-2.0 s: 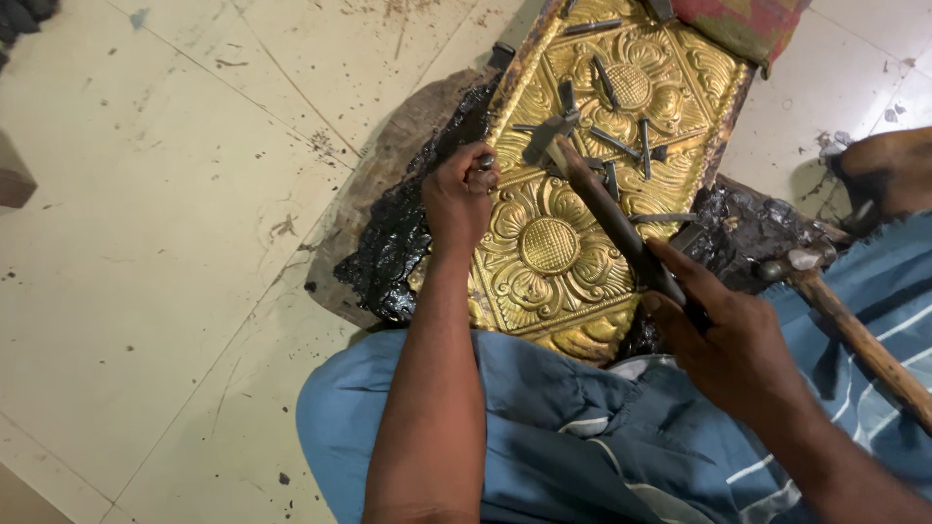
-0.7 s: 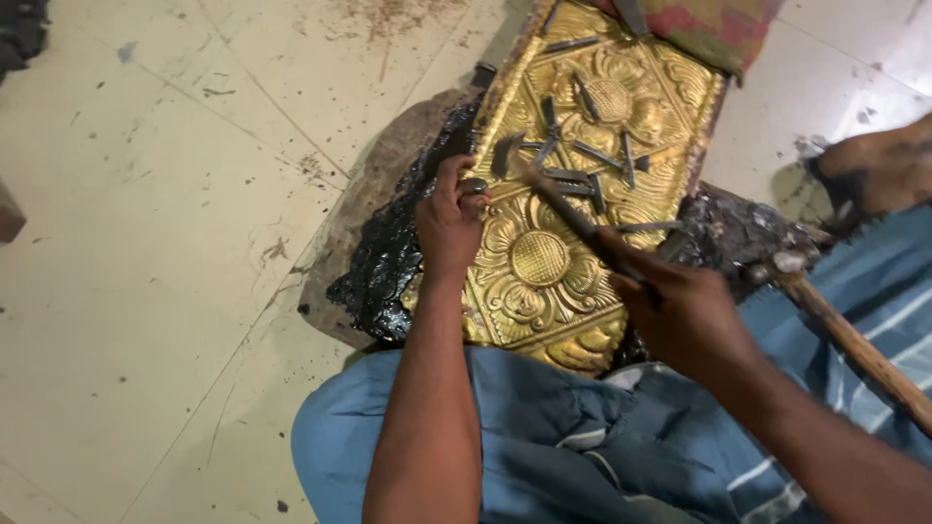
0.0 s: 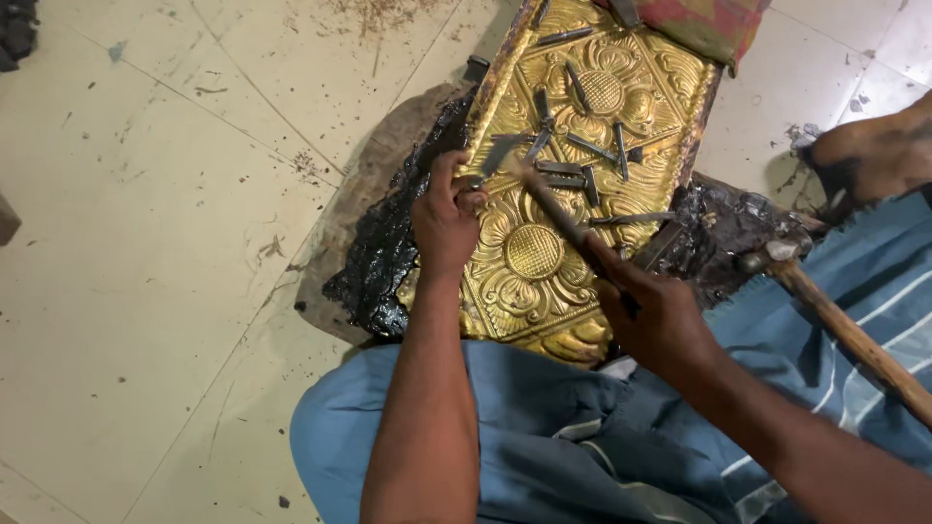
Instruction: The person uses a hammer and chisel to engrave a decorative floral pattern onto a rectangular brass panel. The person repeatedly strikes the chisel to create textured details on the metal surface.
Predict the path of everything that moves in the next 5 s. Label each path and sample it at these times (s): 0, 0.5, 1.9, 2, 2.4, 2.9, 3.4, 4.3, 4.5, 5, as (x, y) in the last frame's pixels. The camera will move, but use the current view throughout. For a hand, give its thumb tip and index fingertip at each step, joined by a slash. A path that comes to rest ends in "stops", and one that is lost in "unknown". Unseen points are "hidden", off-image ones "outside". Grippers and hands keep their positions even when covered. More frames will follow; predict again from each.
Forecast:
dark-handled hammer: (558, 217) (604, 197) (581, 199) (660, 134) (621, 149) (630, 163) (582, 187) (569, 185) (538, 215) (550, 209)
small steel chisel: (470, 185) (436, 169) (474, 192) (471, 193) (465, 180) (472, 188) (474, 186) (457, 185) stops
left hand: (479, 182)/(467, 158) (450, 172)/(443, 159) (480, 192)/(469, 161) (475, 189)/(466, 159) (466, 192)/(464, 153) (468, 199)/(466, 155) (465, 190)/(462, 150) (459, 197)/(456, 159) (456, 193)/(456, 157) (463, 191)/(451, 148)
right hand: (614, 287)/(604, 237) (632, 289)/(646, 233) (630, 277)/(632, 222) (680, 265)/(703, 196) (658, 272)/(674, 212) (700, 287)/(710, 231) (625, 264)/(614, 211) (617, 285)/(619, 221) (595, 289)/(587, 230) (612, 277)/(605, 232)

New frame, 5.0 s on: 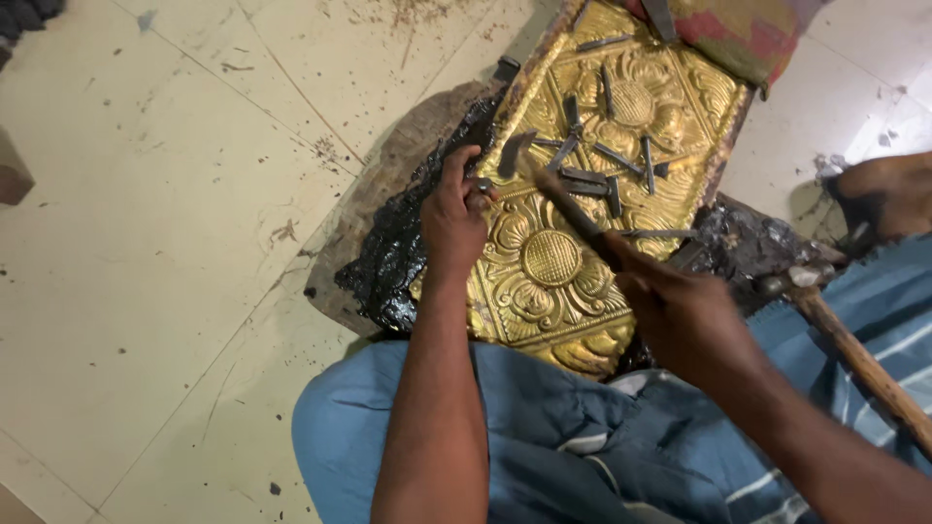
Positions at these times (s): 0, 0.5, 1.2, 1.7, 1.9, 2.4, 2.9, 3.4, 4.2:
dark-handled hammer: (574, 214) (607, 172) (571, 224) (588, 217) (873, 116) (578, 236) (835, 270) (625, 235) (564, 258)
small steel chisel: (482, 188) (485, 184) (485, 192) (491, 196) (494, 196) (489, 196) (387, 198) (447, 211) (454, 207)
left hand: (482, 190)/(474, 146) (478, 194)/(479, 152) (483, 192)/(479, 156) (489, 191)/(481, 156) (491, 200)/(485, 163) (492, 204)/(484, 166) (409, 198)/(388, 185) (450, 215)/(450, 191) (448, 219)/(436, 173)
right hand: (633, 286)/(627, 240) (660, 277)/(661, 229) (638, 286)/(627, 256) (646, 293)/(637, 251) (739, 275)/(769, 206) (648, 296)/(651, 253) (721, 315)/(722, 305) (632, 341)/(647, 312) (582, 312)/(577, 229)

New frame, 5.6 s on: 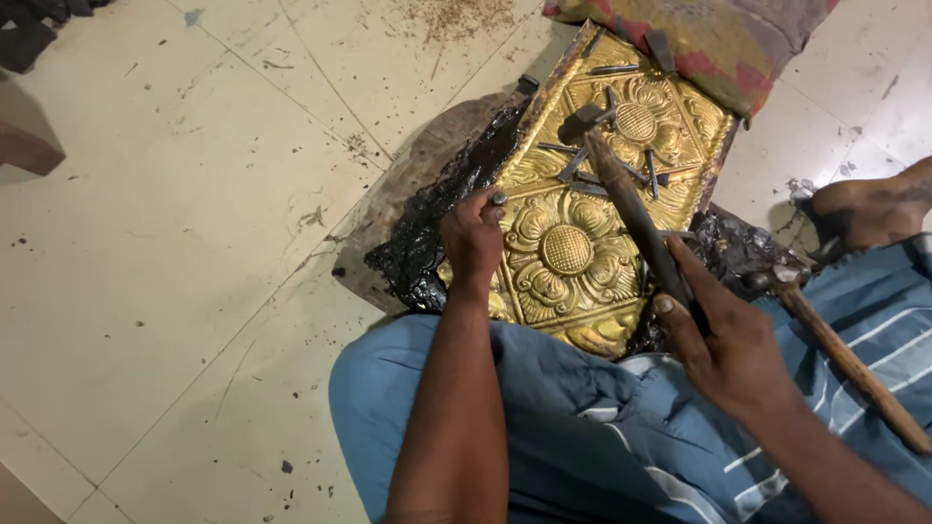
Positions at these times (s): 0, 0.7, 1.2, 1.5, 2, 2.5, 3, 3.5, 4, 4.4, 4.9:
dark-handled hammer: (632, 210) (768, 145) (612, 259) (757, 168) (619, 230) (586, 242) (629, 233) (671, 257) (623, 228) (598, 183) (632, 200)
small steel chisel: (497, 201) (498, 199) (504, 202) (508, 205) (507, 201) (507, 207) (514, 207) (476, 167) (506, 180) stops
left hand: (495, 204)/(495, 187) (491, 198)/(500, 195) (498, 203)/(506, 197) (497, 200)/(504, 199) (503, 201)/(508, 197) (491, 204)/(510, 192) (504, 208)/(514, 202) (485, 183)/(478, 163) (511, 188)/(510, 178) (507, 191)/(511, 184) (506, 195)/(511, 190)
right hand: (665, 304)/(676, 241) (697, 291)/(735, 245) (633, 307)/(631, 284) (715, 297)/(750, 247) (650, 312)/(645, 267) (625, 324)/(628, 280) (641, 310)/(657, 270) (684, 339)/(702, 300) (657, 312)/(664, 259) (633, 267)/(634, 208) (629, 274)/(624, 219)

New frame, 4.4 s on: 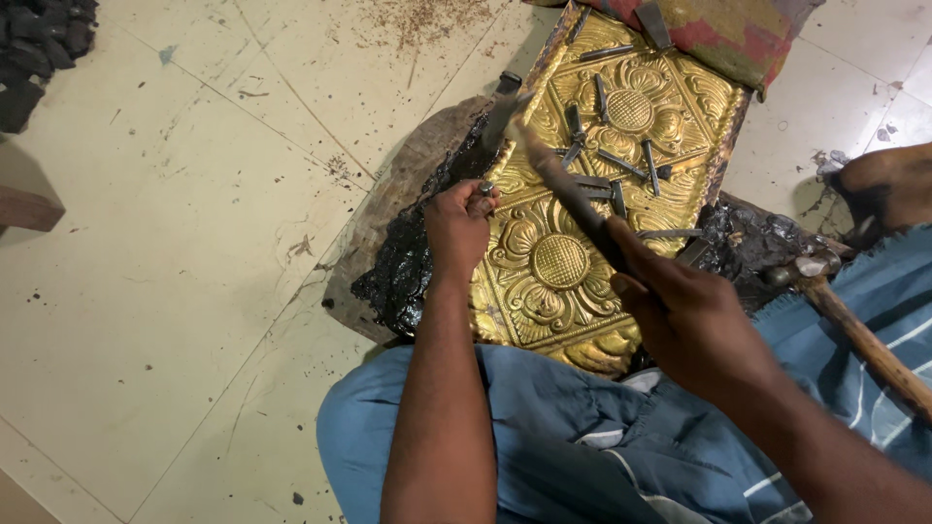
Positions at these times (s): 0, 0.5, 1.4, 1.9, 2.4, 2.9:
dark-handled hammer: (568, 194) (613, 205) (570, 237) (589, 237) (643, 192) (606, 221)
right hand: (613, 284)/(610, 218) (615, 287)/(605, 227) (618, 314)/(606, 259) (630, 303)/(633, 253) (688, 295)/(703, 233) (647, 286)/(638, 236)

